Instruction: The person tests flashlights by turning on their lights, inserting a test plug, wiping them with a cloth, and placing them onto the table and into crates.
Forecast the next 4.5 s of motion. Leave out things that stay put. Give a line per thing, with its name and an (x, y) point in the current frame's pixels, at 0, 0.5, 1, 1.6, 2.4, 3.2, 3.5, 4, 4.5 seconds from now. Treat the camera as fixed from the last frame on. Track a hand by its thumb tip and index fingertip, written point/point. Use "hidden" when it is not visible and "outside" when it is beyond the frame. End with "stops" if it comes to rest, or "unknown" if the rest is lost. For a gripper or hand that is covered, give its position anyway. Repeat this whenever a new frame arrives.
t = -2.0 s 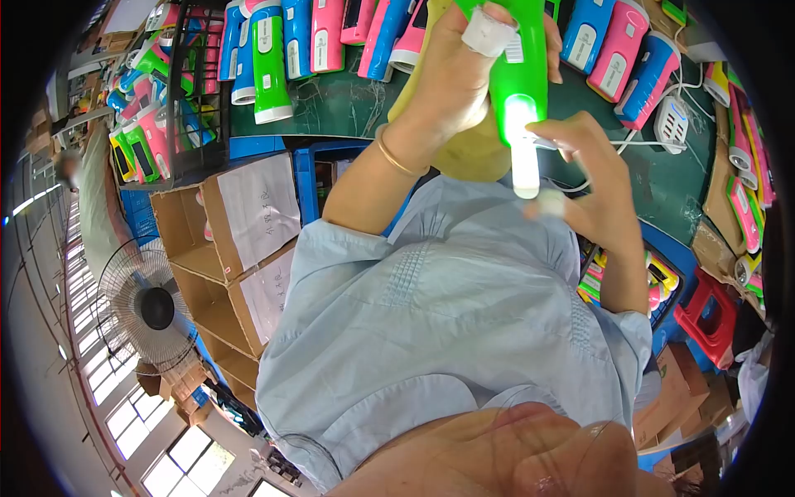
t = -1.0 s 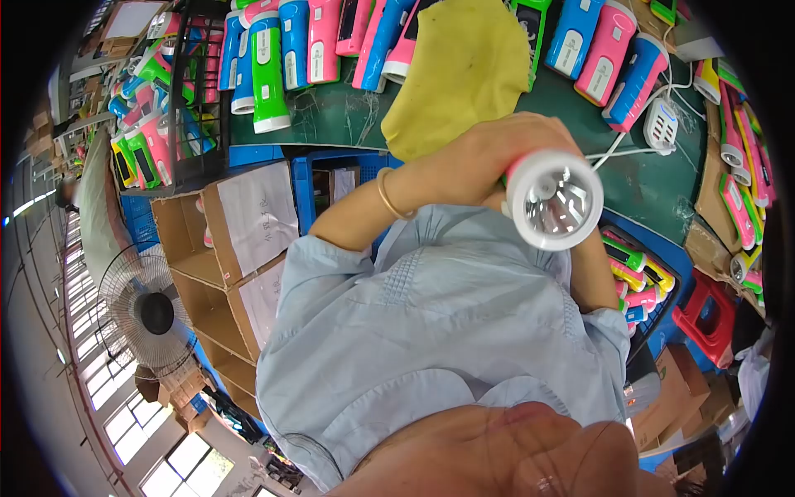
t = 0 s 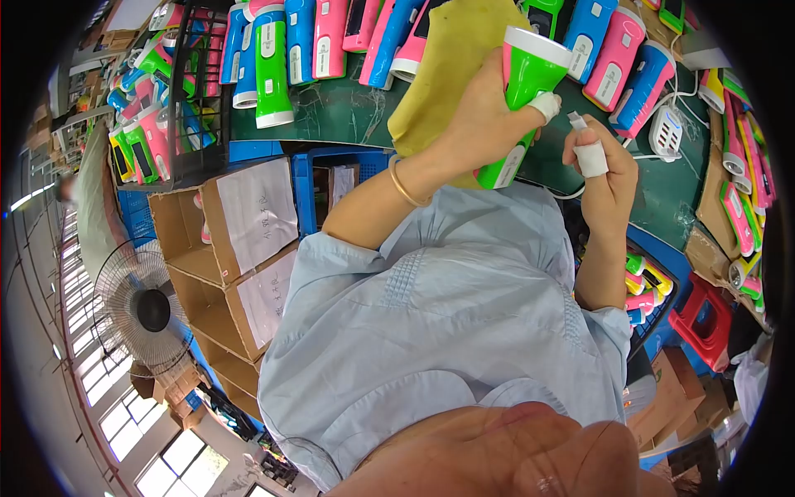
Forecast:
green and pink flashlight: (522, 106) (539, 103) (535, 91) (527, 67) hidden hidden hidden hidden hidden
pink and yellow flashlight: hidden hidden hidden hidden hidden hidden outside (501, 95) (540, 66)
white test plug with cable: (578, 122) (581, 111) (558, 100) (628, 104) hidden (584, 91) (588, 89) (552, 117) (593, 137)
left hand: (551, 111)/(535, 71) (560, 130)/(544, 59) (564, 121)/(537, 54) (493, 14)/(521, 16) outside outside outside (525, 87)/(528, 67) (556, 23)/(569, 38)
right hand: (576, 135)/(570, 151) (591, 122)/(582, 145) (561, 94)/(560, 102) (541, 112)/(571, 81) unknown

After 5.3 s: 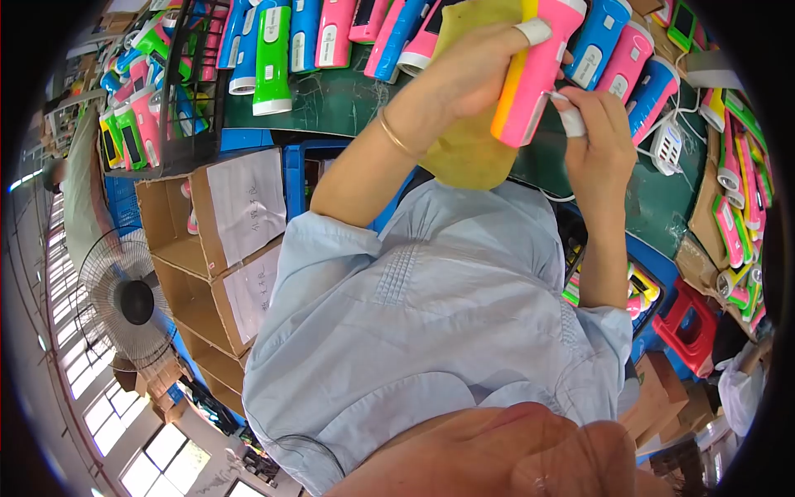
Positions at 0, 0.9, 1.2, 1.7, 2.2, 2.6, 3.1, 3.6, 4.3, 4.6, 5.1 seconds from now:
pink and yellow flashlight: (534, 68) (520, 93) (523, 98) (550, 169) (537, 109) (534, 110) (519, 90) (527, 96) (531, 87) (569, 100) hidden
white test plug with cable: (565, 106) (539, 170) (559, 170) (577, 157) (596, 143) (565, 118) (588, 132) hidden hidden hidden hidden
left hand: (549, 30)/(559, 42) (490, 8)/(529, 29) (546, 130)/(557, 99) (547, 192)/(564, 126) (556, 148)/(538, 64) (556, 139)/(538, 75) (545, 81)/(537, 47) (505, 35)/(544, 60) (465, 4)/(552, 34) outside/(595, 47) outside
right hand: (564, 106)/(565, 95) (529, 188)/(523, 168) (507, 189)/(544, 130) (555, 158)/(554, 131) (601, 149)/(587, 159) (569, 122)/(578, 132) (593, 134)/(592, 102) (525, 111)/(521, 87) (542, 106)/(528, 94) (589, 105)/(543, 112) unknown

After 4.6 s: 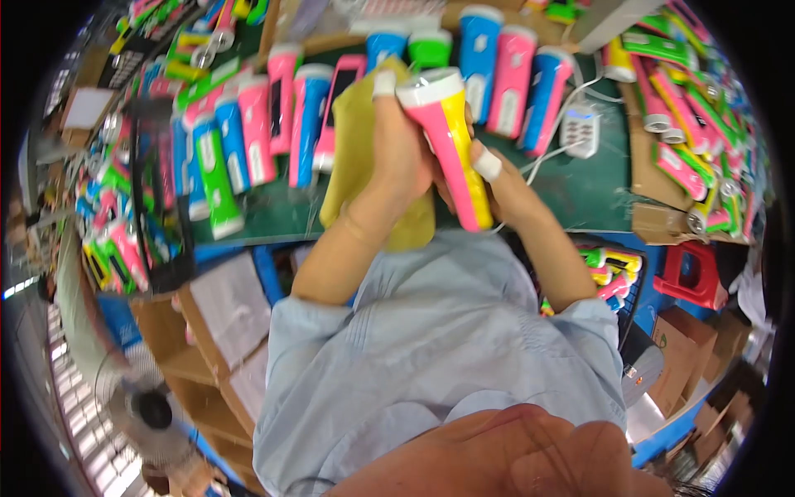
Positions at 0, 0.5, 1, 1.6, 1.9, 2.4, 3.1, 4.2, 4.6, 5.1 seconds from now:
pink and yellow flashlight: hidden hidden (229, 31) (272, 61) (578, 246) (410, 149) (380, 123) (392, 166) (461, 233) (430, 179)
white test plug with cable: hidden hidden (485, 138) (475, 149) (485, 156) (499, 167) (497, 167) (444, 276) (456, 242) (471, 200)
left hand: (385, 73)/(459, 85) (368, 67)/(387, 61) (234, 40)/(212, 35) (215, 30)/(244, 17) (369, 137)/(399, 86) (413, 110)/(427, 110) (403, 82)/(348, 52) (346, 119)/(381, 111) (459, 250)/(454, 189) (448, 214)/(406, 147)

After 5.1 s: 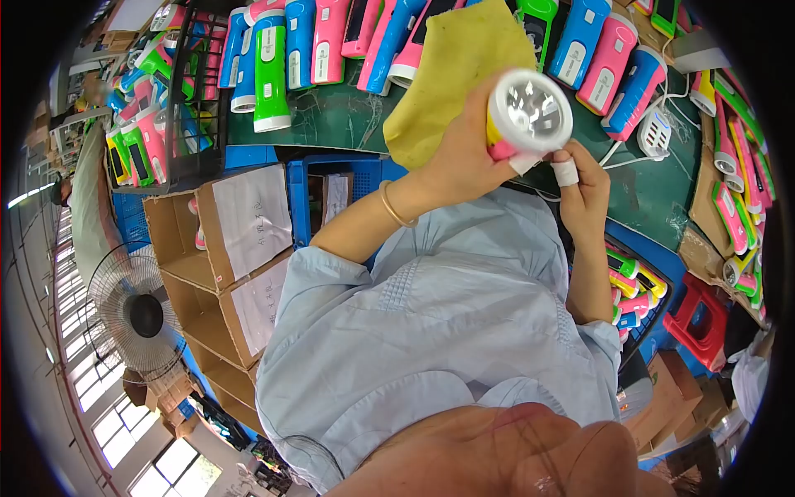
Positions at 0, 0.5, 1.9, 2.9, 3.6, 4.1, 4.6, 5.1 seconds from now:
pink and yellow flashlight: (524, 118) (517, 113) (556, 94) hidden hidden hidden hidden hidden
blue and yellow flashlight: hidden hidden hidden hidden hidden hidden outside (561, 83)
white test plug with cable: (554, 157) (545, 126) (594, 112) (595, 109) (601, 108) (601, 108) (601, 108) hidden
left hand: (531, 160)/(508, 77) (542, 147)/(517, 81) (454, 20)/(502, 14) outside outside outside unknown
right hand: (557, 152)/(547, 154) (553, 131)/(555, 135) (572, 134)/(577, 126) (580, 120)/(574, 105) (580, 118)/(575, 107) (581, 119)/(577, 107) (581, 117)/(577, 107) (554, 94)/(521, 89)

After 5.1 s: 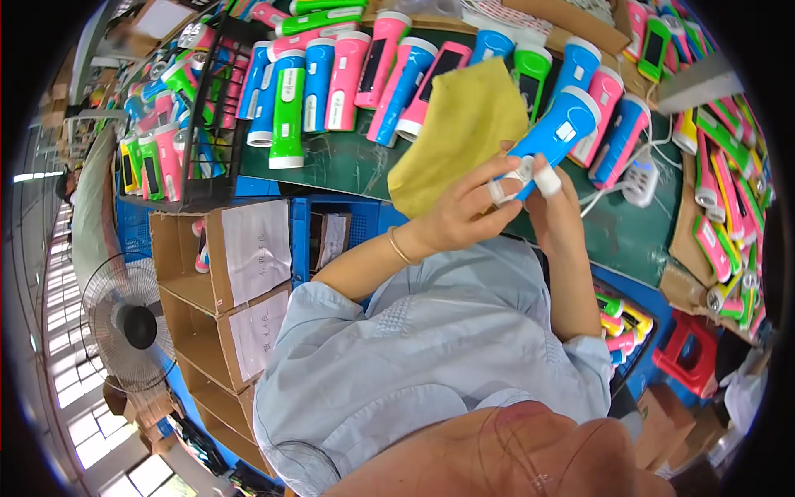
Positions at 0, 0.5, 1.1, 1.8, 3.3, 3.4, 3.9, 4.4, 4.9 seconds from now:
blue and yellow flashlight: (547, 143) (504, 177) (519, 152) (503, 227) (464, 110) (460, 104) (486, 154) (491, 147) (475, 148)
white test plug with cable: hidden hidden (565, 193) (519, 128) (573, 178) (562, 172) (513, 196) (529, 224) (540, 176)
left hand: (511, 211)/(521, 202) (520, 167)/(524, 136) (537, 109)/(548, 116) (529, 244)/(530, 218) (497, 78)/(450, 42) (489, 70)/(443, 37) (495, 107)/(512, 121) (442, 86)/(514, 91) (498, 133)/(498, 122)
right hand: (539, 154)/(511, 148) (501, 217)/(503, 197) (536, 208)/(534, 199) (523, 172)/(520, 167) (571, 182)/(562, 167) (563, 178)/(558, 164) (524, 216)/(523, 208) (487, 225)/(524, 184) (535, 182)/(525, 184)

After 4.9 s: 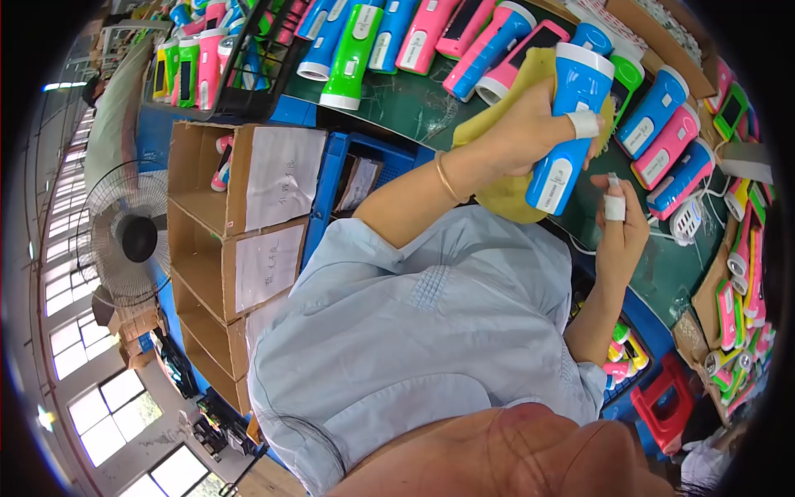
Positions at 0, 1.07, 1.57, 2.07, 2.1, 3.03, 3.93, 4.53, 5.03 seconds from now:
blue and yellow flashlight: (568, 130) (571, 110) (755, 243) hidden hidden hidden hidden hidden hidden
green flashlight: (354, 52) (354, 52) (354, 52) outside outside hidden outside stops
pink flashlight: outside outside outside outside outside hidden (640, 102) (643, 106) (630, 129)
pink and yellow flashlight: hidden hidden hidden hidden hidden hidden hidden outside (634, 87)
white test plug with cable: (614, 183) (659, 196) hidden hidden hidden hidden (671, 138) (671, 138) (663, 129)
left hand: (599, 125)/(595, 114) (593, 122)/(574, 72) (406, 89)/(364, 25) (458, 4)/outside outside unknown
right hand: (609, 186)/(597, 184) (654, 198)/(657, 174) (747, 263)/(741, 251) unknown

